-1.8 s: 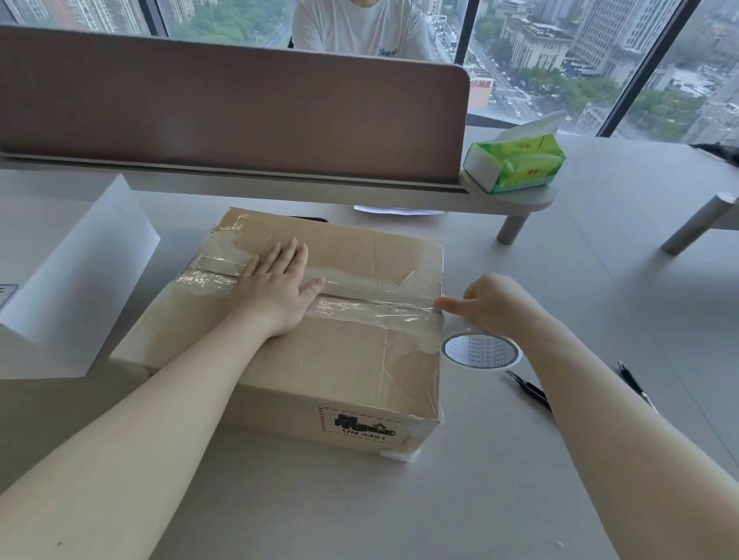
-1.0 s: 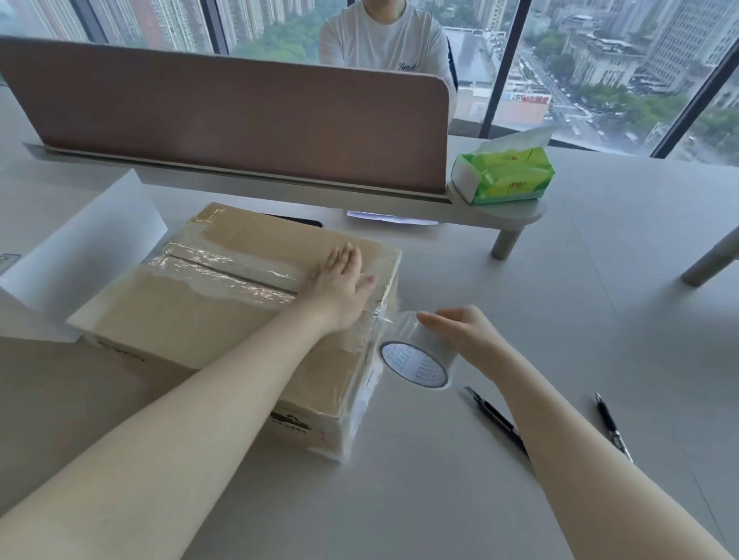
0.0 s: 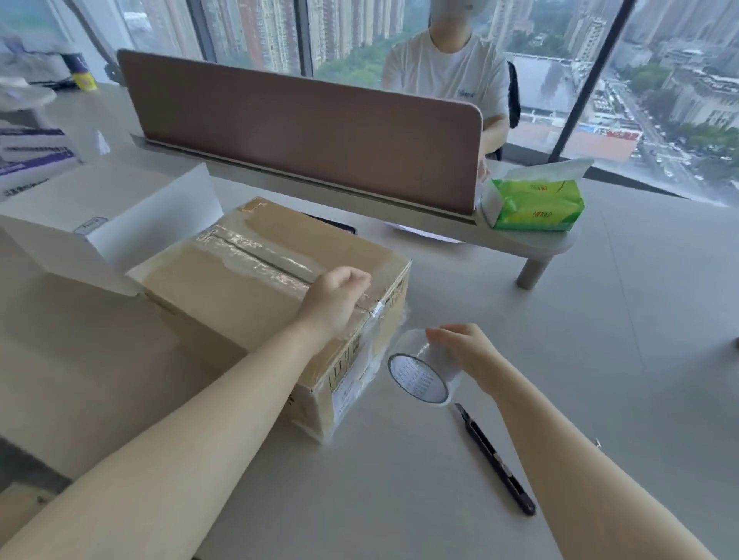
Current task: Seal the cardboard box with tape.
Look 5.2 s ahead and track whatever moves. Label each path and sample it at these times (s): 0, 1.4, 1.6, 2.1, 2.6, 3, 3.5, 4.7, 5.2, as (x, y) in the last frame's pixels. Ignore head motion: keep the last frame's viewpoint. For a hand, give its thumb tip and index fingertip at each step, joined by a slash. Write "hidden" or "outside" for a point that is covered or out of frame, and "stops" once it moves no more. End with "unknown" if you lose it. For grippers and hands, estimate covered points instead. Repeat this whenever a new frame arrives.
roll of clear tape: (424, 367) (401, 368) (401, 369) (408, 370) (405, 369) (407, 369) (400, 404) (500, 296) (495, 295)
black utility knife: (497, 462) (481, 429) (466, 373) (442, 329) (439, 320) (446, 310) (479, 396) (469, 434) (469, 434)
left hand: (365, 276)/(377, 284) (400, 350)/(398, 347) (400, 351)/(395, 344) (401, 350)/(397, 344) (402, 349)/(396, 342) (400, 350)/(395, 342) (399, 379)/(399, 375) (503, 277)/(498, 290) (504, 261)/(493, 281)
right hand: (423, 332)/(423, 349) (467, 412)/(482, 413) (448, 358)/(446, 353) (419, 327)/(396, 321) (418, 321)/(395, 323) (433, 312)/(411, 316) (465, 369)/(477, 380) (525, 264)/(524, 269) (532, 231)/(527, 236)

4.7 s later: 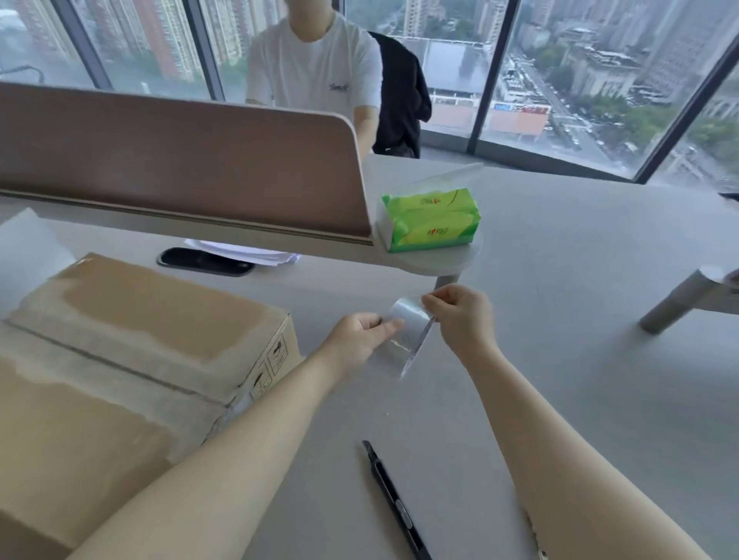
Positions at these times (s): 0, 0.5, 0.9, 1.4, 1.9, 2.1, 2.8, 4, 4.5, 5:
taped brown cardboard box: (133, 387) (133, 387) (133, 387) (133, 387) (133, 387) (133, 387) (133, 387) (133, 387) (133, 387) (159, 382)
roll of clear tape: (406, 331) (405, 326) (417, 326) (420, 315) (417, 303) stops
left hand: (399, 318)/(396, 333) (406, 291)/(396, 316) (417, 300)/(397, 312) (420, 307)/(408, 319) (366, 292)/(372, 299) (275, 308)/(288, 319) (172, 385)/(177, 376) (245, 405)/(195, 370) (107, 345)/(113, 340) (59, 300)/(57, 307)
right hand: (424, 296)/(422, 303) (430, 255)/(426, 259) (437, 256)/(435, 257) (453, 261)/(466, 247) (414, 286)/(413, 286) (336, 324)/(337, 330) (247, 396)/(257, 413) (280, 422)/(295, 426) (258, 378)/(254, 398) (237, 372)/(265, 391)

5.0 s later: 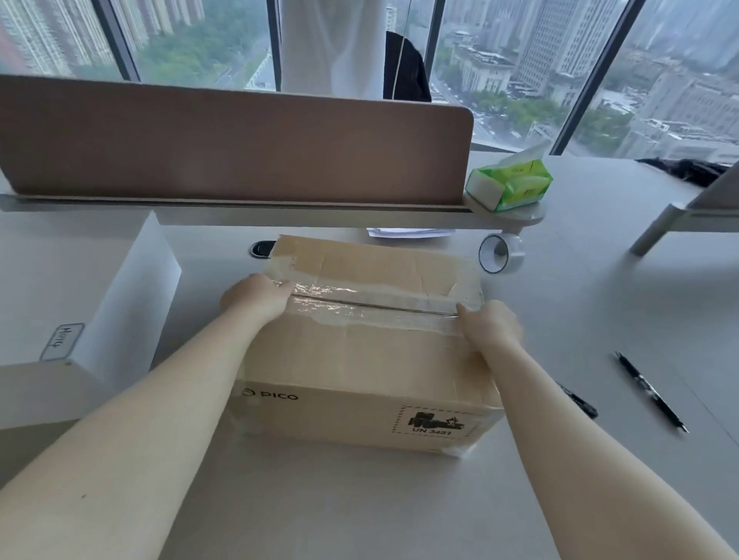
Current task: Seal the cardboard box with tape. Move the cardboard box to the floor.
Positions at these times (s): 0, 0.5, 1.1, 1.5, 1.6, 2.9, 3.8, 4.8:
taped brown cardboard box: (369, 335) (368, 337) (419, 302) (524, 361) (578, 406) hidden hidden hidden
left hand: (287, 277)/(261, 289) (282, 271)/(261, 294) (316, 239)/(295, 276) (438, 244)/(405, 273) (488, 265)/(446, 287) unknown
right hand: (463, 302)/(472, 318) (455, 295)/(465, 318) (521, 262)/(531, 291) (709, 376)/(708, 421) outside unknown

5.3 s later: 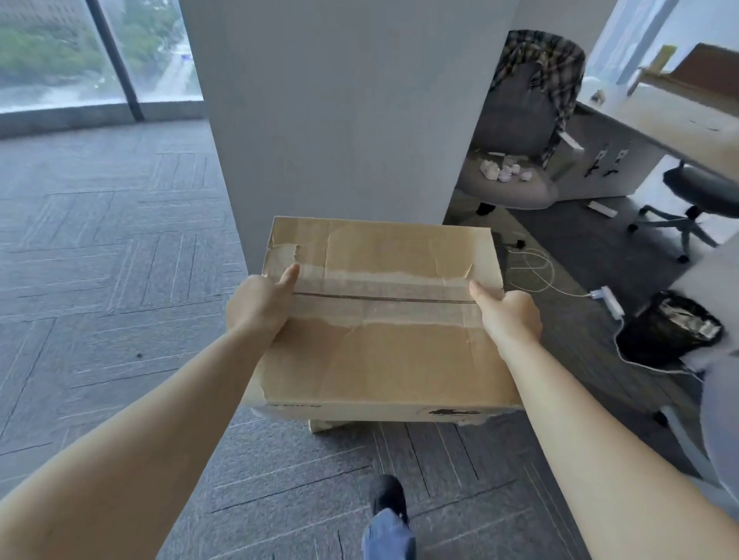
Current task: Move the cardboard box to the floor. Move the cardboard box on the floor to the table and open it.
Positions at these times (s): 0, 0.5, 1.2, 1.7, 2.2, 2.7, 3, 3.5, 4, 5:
taped brown cardboard box: (382, 316) (384, 258) (354, 349) (356, 353) (358, 328) (358, 328) (358, 328) hidden hidden hidden
left hand: (291, 261)/(279, 302) (313, 268)/(312, 292) (308, 340)/(297, 353) (312, 346)/(299, 357) (312, 306)/(308, 306) (226, 205)/(235, 204) (70, 277)/(106, 268) unknown
right hand: (474, 276)/(485, 303) (417, 255)/(428, 270) (379, 327)/(388, 334) (382, 333)/(391, 339) (373, 291)/(373, 297) (304, 182)/(310, 189) (180, 202)/(196, 211) outside unknown

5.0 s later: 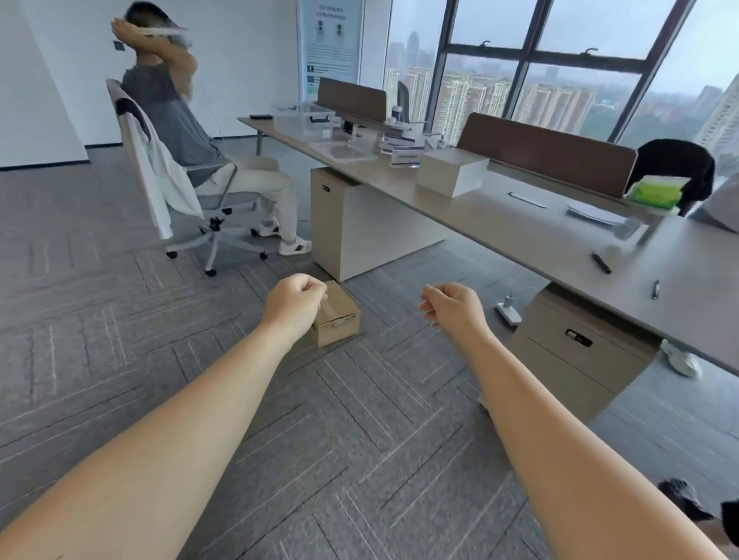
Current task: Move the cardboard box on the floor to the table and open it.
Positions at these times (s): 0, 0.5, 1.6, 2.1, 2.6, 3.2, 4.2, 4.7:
brown cardboard box with loose flaps: (333, 314) (333, 314) (333, 314) (327, 310) (326, 305) (326, 222) (410, 179) (477, 189)
left hand: (318, 281)/(329, 290) (324, 205)/(331, 210) (318, 240)/(321, 243) (316, 309)/(306, 315) (315, 305)/(317, 309) (312, 211)/(310, 221) (383, 158)/(380, 168) (452, 166)/(445, 171)
right hand: (424, 285)/(418, 300) (392, 204)/(389, 212) (352, 232)/(352, 237) (350, 300)/(352, 302) (348, 297)/(351, 303) (354, 203)/(357, 210) (435, 164)/(435, 170) (503, 179)/(502, 185)

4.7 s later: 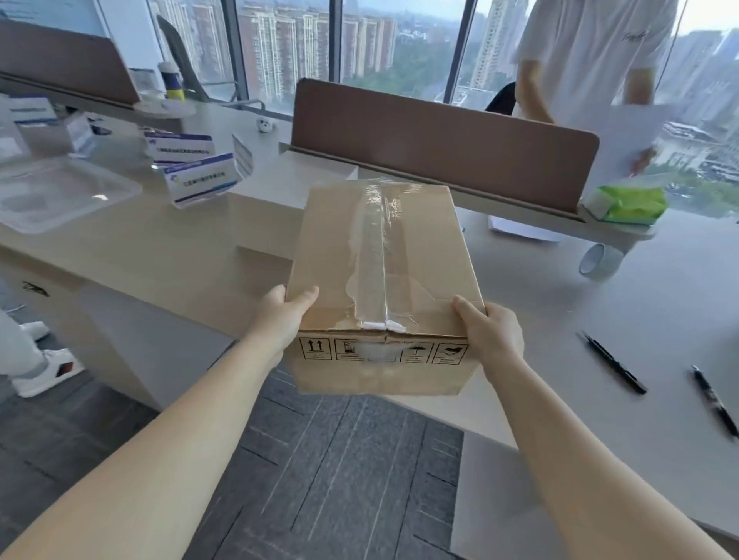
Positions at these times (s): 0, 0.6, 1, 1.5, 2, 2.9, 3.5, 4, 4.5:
brown cardboard box with loose flaps: (381, 283) (440, 281) (460, 274) (460, 270) (459, 269) (480, 265) (467, 279) (464, 269) (462, 284)
left hand: (314, 280)/(297, 280) (385, 284)/(379, 277) (423, 278)/(396, 254) (451, 279)/(444, 250) (473, 289)/(470, 261) (482, 216)/(471, 198) (436, 289)/(436, 263) (432, 285)/(429, 281) (441, 251)/(439, 247)
right hand: (458, 295)/(465, 322) (500, 301)/(507, 317) (503, 294)/(518, 316) (506, 299)/(516, 306) (546, 298)/(544, 303) (608, 239)/(587, 257) (519, 317)/(514, 301) (529, 317)/(512, 314) (525, 258)/(518, 264)

